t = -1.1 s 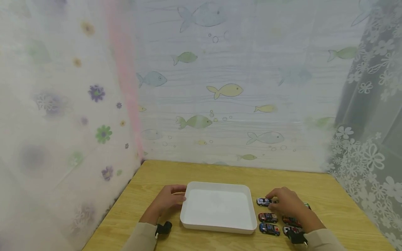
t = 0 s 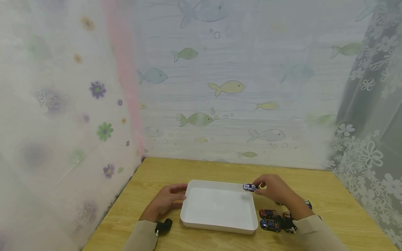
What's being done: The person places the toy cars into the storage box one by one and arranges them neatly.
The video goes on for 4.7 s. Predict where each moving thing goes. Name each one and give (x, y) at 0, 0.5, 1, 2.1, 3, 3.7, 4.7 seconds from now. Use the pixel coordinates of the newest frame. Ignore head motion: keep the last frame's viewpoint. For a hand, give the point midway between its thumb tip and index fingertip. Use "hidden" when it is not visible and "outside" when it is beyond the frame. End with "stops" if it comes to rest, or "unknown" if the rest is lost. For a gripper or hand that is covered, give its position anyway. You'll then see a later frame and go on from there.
white and blue toy car: (251, 188) (236, 191) (228, 195) (206, 193) (201, 193) stops
right hand: (251, 189) (237, 193) (229, 196) (207, 196) (202, 193) (221, 187) (252, 189)

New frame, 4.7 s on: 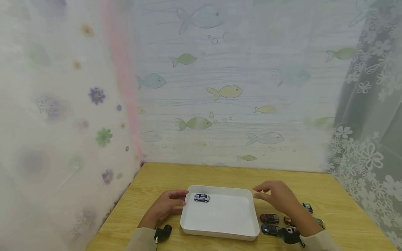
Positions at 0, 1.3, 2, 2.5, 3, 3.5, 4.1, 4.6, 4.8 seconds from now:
red and black toy car: (269, 219) (269, 219) (270, 219) (269, 219) (268, 216) (265, 207) (252, 202) (242, 202) (237, 202)
right hand: (252, 193) (266, 213) (267, 219) (268, 219) (266, 217) (263, 209) (250, 203) (240, 203) (236, 204)

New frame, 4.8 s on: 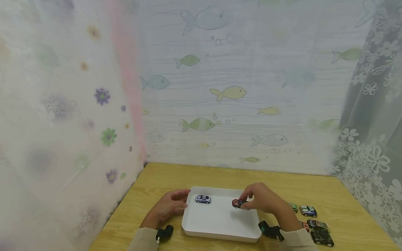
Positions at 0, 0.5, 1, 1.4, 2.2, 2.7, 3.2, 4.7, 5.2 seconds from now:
red and black toy car: (240, 204) (232, 204) (224, 205) (218, 205) (204, 208) stops
right hand: (238, 205) (230, 206) (222, 206) (216, 207) (202, 208) (200, 210) (200, 210) (237, 206) (254, 214)

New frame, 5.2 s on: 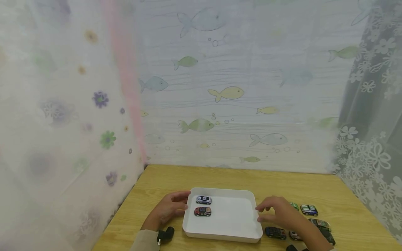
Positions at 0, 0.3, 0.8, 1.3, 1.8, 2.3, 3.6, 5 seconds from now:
blue toy car with orange rear: (275, 233) (275, 233) (275, 233) (275, 231) (274, 226) (271, 220) (237, 213) (210, 217)
right hand: (254, 215) (261, 221) (267, 229) (270, 232) (269, 227) (265, 222) (232, 216) (206, 218)

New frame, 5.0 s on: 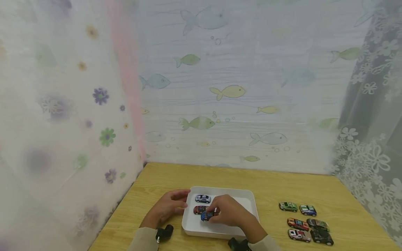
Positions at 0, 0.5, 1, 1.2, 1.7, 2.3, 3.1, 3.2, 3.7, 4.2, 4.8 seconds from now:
blue toy car with orange rear: (210, 216) (205, 221) stops
right hand: (206, 217) (203, 222) (201, 223) (200, 223) (200, 223) (205, 217) (240, 202) (244, 200) (264, 195) (277, 199) (282, 205)

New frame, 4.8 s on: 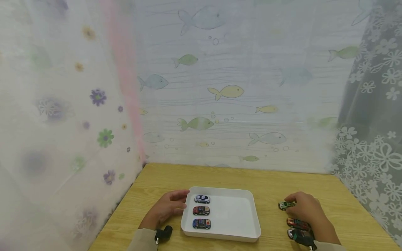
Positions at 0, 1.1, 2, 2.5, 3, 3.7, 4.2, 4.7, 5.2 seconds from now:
green toy car: (286, 205) (279, 205) (273, 205) (269, 200) (262, 194) (245, 193) (235, 197) (228, 199) (224, 200)
right hand: (282, 205) (277, 205) (270, 205) (268, 200) (260, 196) (244, 195) (234, 197) (227, 199) (222, 201)

